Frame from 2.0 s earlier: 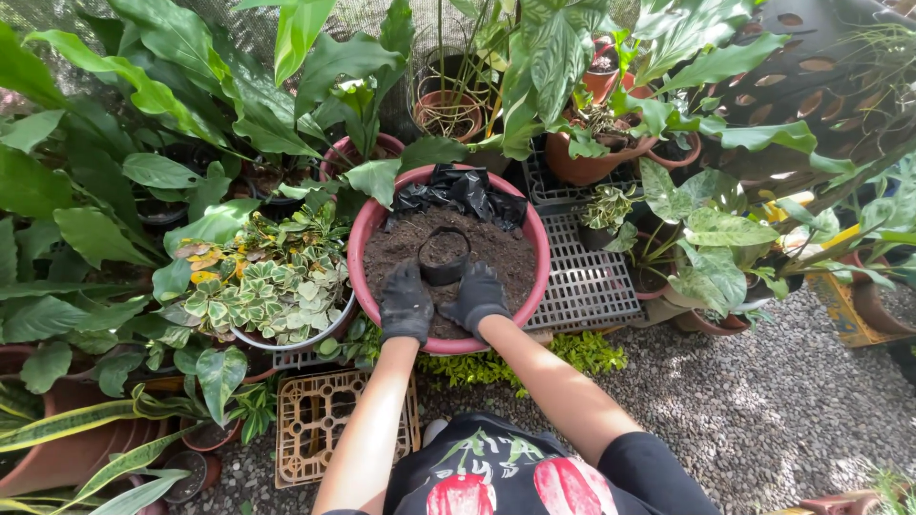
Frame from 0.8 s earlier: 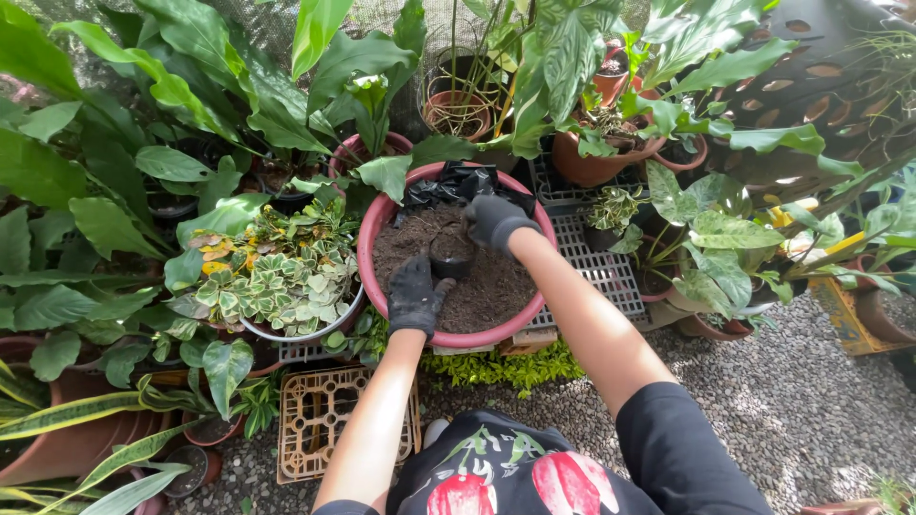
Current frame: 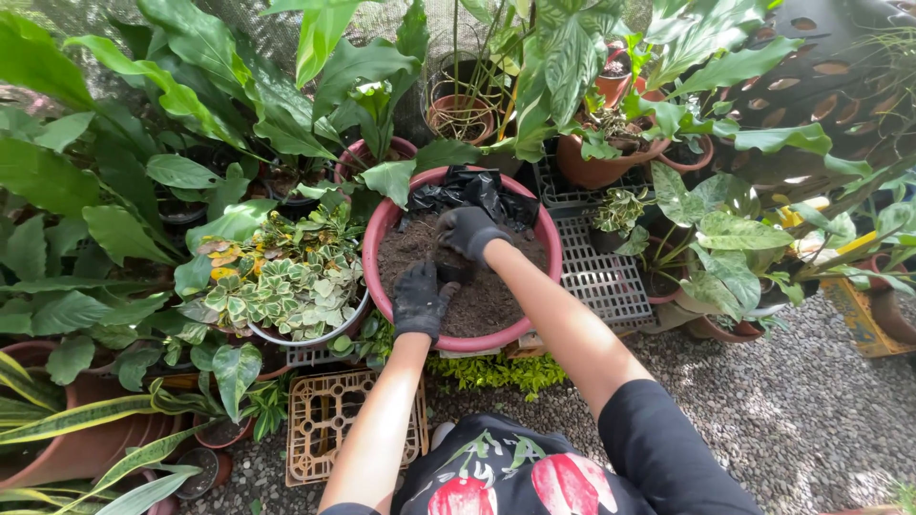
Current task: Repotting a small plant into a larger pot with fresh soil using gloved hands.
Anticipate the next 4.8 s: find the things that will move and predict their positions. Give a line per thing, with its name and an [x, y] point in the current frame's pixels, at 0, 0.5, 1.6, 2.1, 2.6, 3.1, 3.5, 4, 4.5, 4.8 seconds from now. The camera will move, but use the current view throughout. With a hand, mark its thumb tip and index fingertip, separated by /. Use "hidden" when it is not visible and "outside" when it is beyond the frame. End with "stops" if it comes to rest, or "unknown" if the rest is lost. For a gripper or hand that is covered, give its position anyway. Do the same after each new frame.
left hand: [454, 284]/[427, 258] [454, 283]/[428, 257] [454, 286]/[431, 254] [429, 273]/[412, 247] [450, 242]/[433, 247] [447, 255]/[436, 267] [442, 254]/[427, 256] [459, 238]/[442, 228] [473, 281]/[460, 240] [457, 285]/[451, 253]
right hand: [440, 239]/[439, 229] [469, 252]/[459, 247] [494, 259]/[483, 246] [474, 276]/[474, 232] [464, 243]/[470, 235] [455, 255]/[463, 238] [462, 255]/[466, 245] [486, 260]/[478, 233] [475, 328]/[476, 267] [479, 321]/[480, 275]

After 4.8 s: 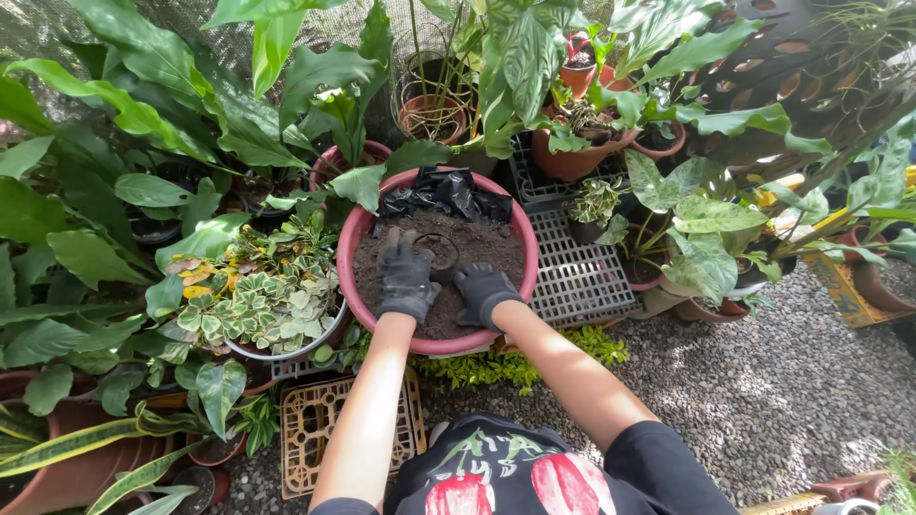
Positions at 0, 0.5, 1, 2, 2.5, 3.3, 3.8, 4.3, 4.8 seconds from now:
left hand: [436, 289]/[427, 258] [443, 285]/[435, 255] [415, 256]/[415, 239] [416, 239]/[410, 239] [412, 244]/[411, 241] [424, 245]/[409, 255] [425, 249]/[410, 254] [422, 244]/[415, 257] [434, 251]/[415, 258]
right hand: [460, 324]/[459, 278] [470, 282]/[464, 271] [433, 218]/[433, 209] [443, 241]/[444, 228] [459, 237]/[459, 227] [444, 248]/[445, 239] [453, 252]/[459, 245] [436, 255]/[438, 230] [444, 261]/[448, 241]

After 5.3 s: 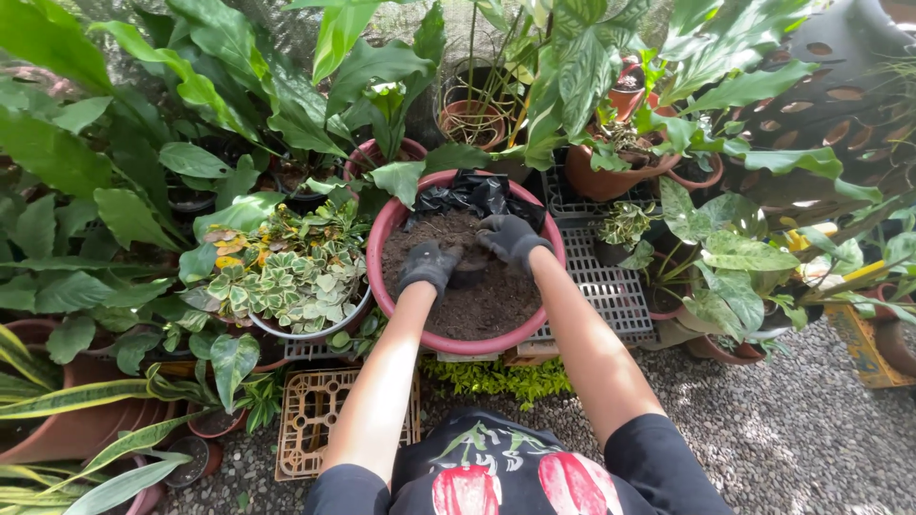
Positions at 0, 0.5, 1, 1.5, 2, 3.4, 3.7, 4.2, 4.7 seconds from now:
small black plastic pot: [467, 262] [460, 269] [459, 274] [490, 271] [490, 271] [484, 261] [484, 262] [473, 262] [471, 261]
small variegated plant: hidden hidden [356, 251] [482, 206] [497, 208] [491, 204] [489, 205] [472, 219] [470, 218]
left hand: [460, 254]/[439, 250] [409, 238]/[409, 230] [368, 262]/[347, 251] [473, 263]/[493, 252] [498, 247]/[483, 230] [473, 289]/[470, 247] [472, 287]/[468, 252] [472, 280]/[449, 241] [474, 277]/[450, 248]
right hand: [479, 239]/[479, 231] [457, 235]/[456, 213] [440, 256]/[440, 239] [490, 226]/[477, 218] [505, 231]/[498, 213] [505, 226]/[498, 217] [503, 230]/[497, 220] [484, 238]/[483, 230] [476, 243]/[480, 225]

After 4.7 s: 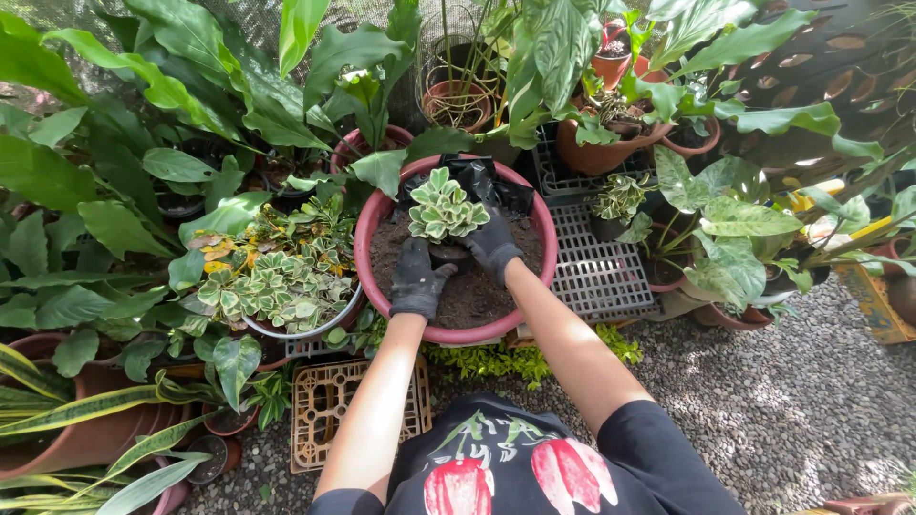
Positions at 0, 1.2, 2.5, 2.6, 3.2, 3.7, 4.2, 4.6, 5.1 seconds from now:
small variegated plant: [445, 206] [450, 217] [454, 215] [446, 213] [449, 217] stops
left hand: [454, 266]/[427, 238] [445, 255]/[438, 236] [460, 271]/[425, 223] [467, 265]/[423, 221] [464, 249]/[454, 221] [455, 240]/[450, 224] [435, 257]/[433, 245] stops
right hand: [454, 231]/[457, 213] [468, 254]/[468, 229] [470, 266]/[469, 234] [468, 260]/[467, 230] [458, 265]/[458, 251] [459, 266]/[460, 252] [451, 265]/[454, 242] [450, 256]/[441, 239] [447, 253]/[444, 242]

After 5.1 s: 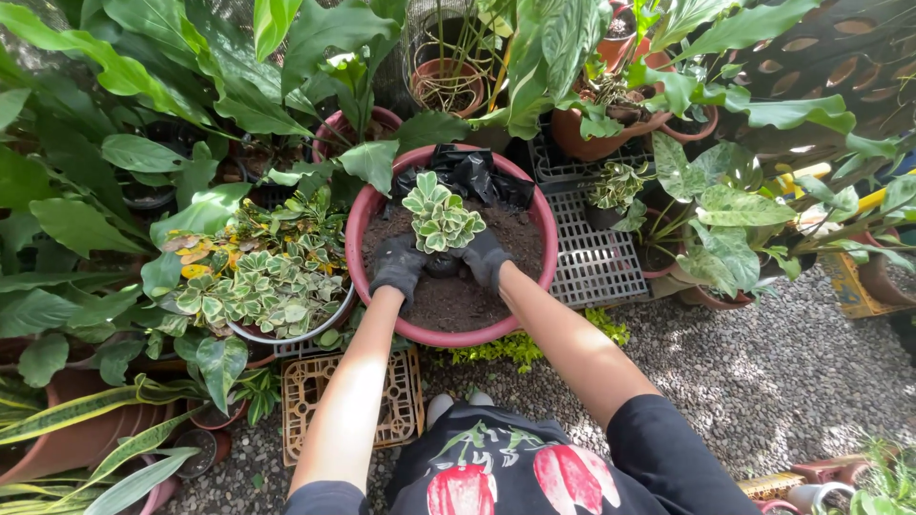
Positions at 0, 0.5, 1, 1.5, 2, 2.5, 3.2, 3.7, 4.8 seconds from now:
small variegated plant: [441, 215] [433, 210] [435, 211] [433, 218] [436, 210] [434, 216] [442, 222] [441, 226] [461, 242]
left hand: [429, 249]/[424, 240] [430, 247]/[424, 235] [435, 262]/[425, 236] [432, 252]/[425, 239] [414, 239]/[413, 224] [416, 241]/[414, 232] [428, 240]/[426, 239] [432, 241]/[427, 234] [450, 244]/[454, 231]
right hand: [440, 247]/[437, 235] [443, 249]/[447, 225] [440, 272]/[447, 226] [449, 267]/[453, 235] [462, 250]/[460, 228] [458, 240]/[462, 236] [450, 237]/[441, 232] [452, 241]/[447, 237] [475, 269]/[471, 246]

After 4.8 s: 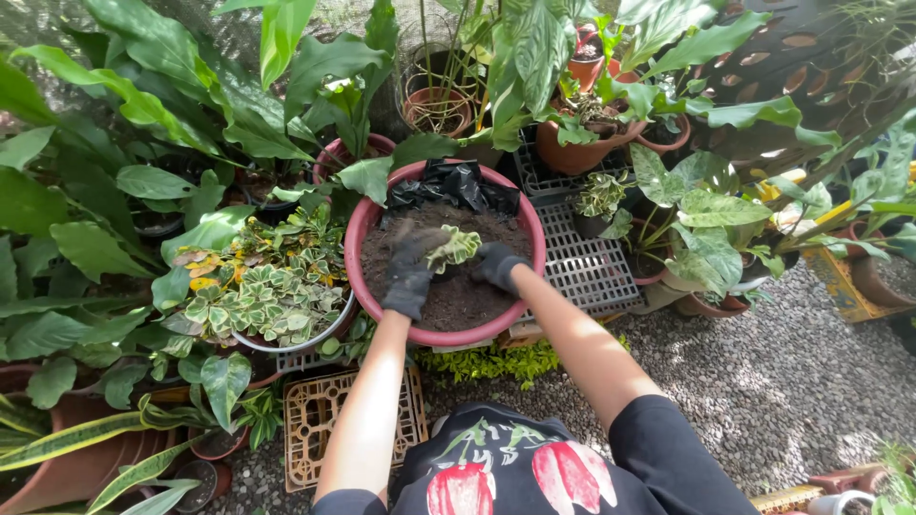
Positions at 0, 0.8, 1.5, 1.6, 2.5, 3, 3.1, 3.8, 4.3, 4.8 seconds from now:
small black plastic pot: [445, 272] [437, 260] [437, 260] [437, 260] [437, 260] [442, 265] [441, 266] [419, 264] [444, 266] [442, 258]
small variegated plant: [452, 248] [454, 264] [435, 229] [442, 223] [433, 227] stops
left hand: [442, 250]/[445, 237] [444, 267]/[450, 258] [469, 268]/[395, 223] [473, 255]/[409, 211] [379, 242]/[366, 229] [427, 262]/[404, 230] [428, 250]/[408, 223] [400, 234]/[399, 228] [427, 252]/[413, 237] [431, 250]/[413, 237]
right hand: [468, 277]/[463, 255] [446, 208]/[426, 215] [461, 321]/[465, 288] [463, 300]/[460, 281] [468, 248]/[463, 234] [445, 321]/[447, 289] [439, 324]/[433, 298] [435, 265]/[418, 236] [467, 270]/[467, 251] [441, 267]/[455, 230]

